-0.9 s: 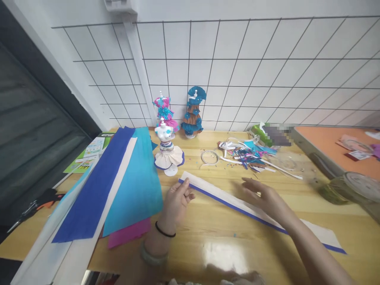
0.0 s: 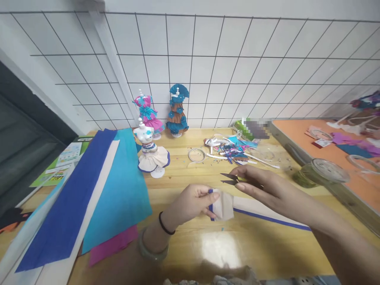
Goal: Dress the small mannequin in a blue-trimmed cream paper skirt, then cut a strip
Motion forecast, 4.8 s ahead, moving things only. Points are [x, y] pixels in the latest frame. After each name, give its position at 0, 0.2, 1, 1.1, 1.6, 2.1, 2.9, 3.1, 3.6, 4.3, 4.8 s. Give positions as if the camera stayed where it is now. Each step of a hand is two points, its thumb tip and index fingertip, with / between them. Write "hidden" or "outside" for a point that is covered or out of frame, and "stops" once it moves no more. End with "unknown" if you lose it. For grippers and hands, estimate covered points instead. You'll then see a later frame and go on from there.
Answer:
cream paper strip with blue trim: [270, 214] [264, 214] [222, 225] [222, 224] [234, 207] [246, 206] [225, 209] [224, 212] [208, 214] [209, 210] [210, 208]
yellow and black thread snips: [236, 180] [227, 190] [217, 202] [217, 203] [217, 195] [242, 176] [243, 174] [240, 174] [251, 181] stops
left hand: [224, 194]/[227, 205] [224, 204]/[228, 217] [229, 209]/[229, 220] [230, 210]/[229, 220] [228, 208]/[227, 222] [194, 177]/[196, 181] [163, 185]/[160, 189] [159, 188]/[156, 190] [154, 191]/[151, 192] [160, 189]/[157, 185] [151, 183]/[148, 176]
right hand: [238, 187]/[232, 180] [230, 193]/[225, 193] [224, 203]/[223, 208] [224, 203]/[225, 209] [222, 197]/[219, 201] [243, 179]/[242, 175] [245, 179]/[245, 175] [237, 177]/[235, 172] [170, 196]/[175, 196] [171, 185]/[177, 187] [173, 182]/[179, 186]

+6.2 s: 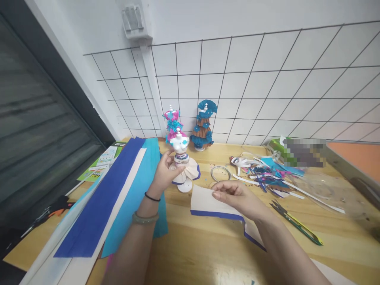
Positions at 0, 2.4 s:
cream paper strip with blue trim: [253, 233] [164, 223]
small mannequin in cream skirt: [182, 162] [45, 152]
stack of blue, turquoise and cream crepe paper: [107, 202] [127, 199]
left hand: [186, 166]/[176, 149] [42, 161]/[53, 148]
right hand: [213, 194]/[212, 198] [143, 158]/[146, 156]

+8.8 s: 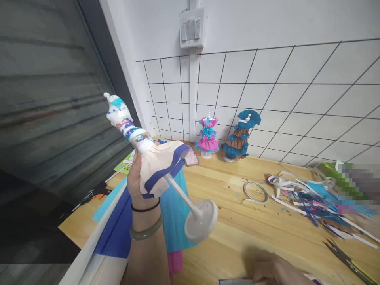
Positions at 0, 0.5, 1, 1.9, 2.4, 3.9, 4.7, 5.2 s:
cream paper strip with blue trim: hidden hidden [329, 263] outside outside outside stops
small mannequin in cream skirt: [147, 150] [161, 151] [255, 186] [250, 192] [244, 186] [244, 196] [236, 182] [254, 164]
left hand: [138, 149]/[146, 137] [156, 156]/[155, 141] [255, 195]/[250, 172] [257, 198]/[254, 180] [249, 188]/[242, 172] [236, 188]/[243, 174] [238, 186]/[231, 156] [225, 161]/[215, 151]

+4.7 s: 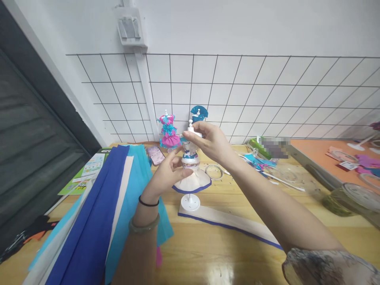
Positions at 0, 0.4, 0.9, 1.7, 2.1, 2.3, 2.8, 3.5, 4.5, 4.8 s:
small mannequin in cream skirt: [191, 166] [202, 148] [202, 149] [200, 151] [201, 150] [202, 150] [197, 152] [201, 149] stops
left hand: [193, 169]/[186, 147] [181, 151]/[174, 145] [194, 156]/[189, 149] [194, 159]/[174, 146] [190, 159]/[176, 147] [192, 163]/[177, 148] [182, 159]/[173, 148] [177, 155]/[168, 146] [186, 154]/[190, 161] [188, 157]/[186, 164]
right hand: [184, 132]/[190, 138] [211, 110]/[213, 120] [213, 112]/[214, 122] [208, 118]/[210, 126] [210, 117]/[212, 125] [210, 117]/[212, 125] [204, 122]/[209, 129] [217, 121]/[218, 130] [220, 124]/[221, 132] [217, 125]/[218, 132]

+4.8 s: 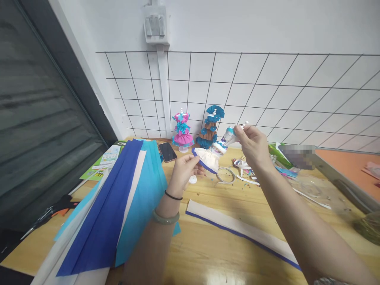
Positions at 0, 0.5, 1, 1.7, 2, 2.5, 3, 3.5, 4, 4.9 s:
cream paper strip with blue trim: [264, 238] [264, 238] [264, 238] [264, 238] [264, 238] [264, 238] [264, 238] [264, 238] [277, 246] [275, 254]
small mannequin in cream skirt: [216, 152] [218, 150] [218, 152] [216, 157] [223, 149] [221, 150] [217, 162] [198, 157] [192, 158] [201, 167]
left hand: [203, 156]/[199, 163] [203, 154]/[202, 163] [200, 157]/[201, 166] [201, 159]/[197, 150] [200, 157]/[188, 146] [202, 158]/[192, 145] [209, 163]/[203, 145] [202, 158]/[196, 146] [197, 158]/[190, 147] [206, 169]/[202, 157]
right hand: [236, 127]/[236, 134] [242, 124]/[241, 131] [238, 127]/[238, 133] [228, 131]/[229, 134] [245, 121]/[243, 125] [247, 121]/[244, 125] [225, 133]/[225, 136] [225, 149]/[221, 143] [213, 215]/[214, 211] [219, 235]/[213, 229]

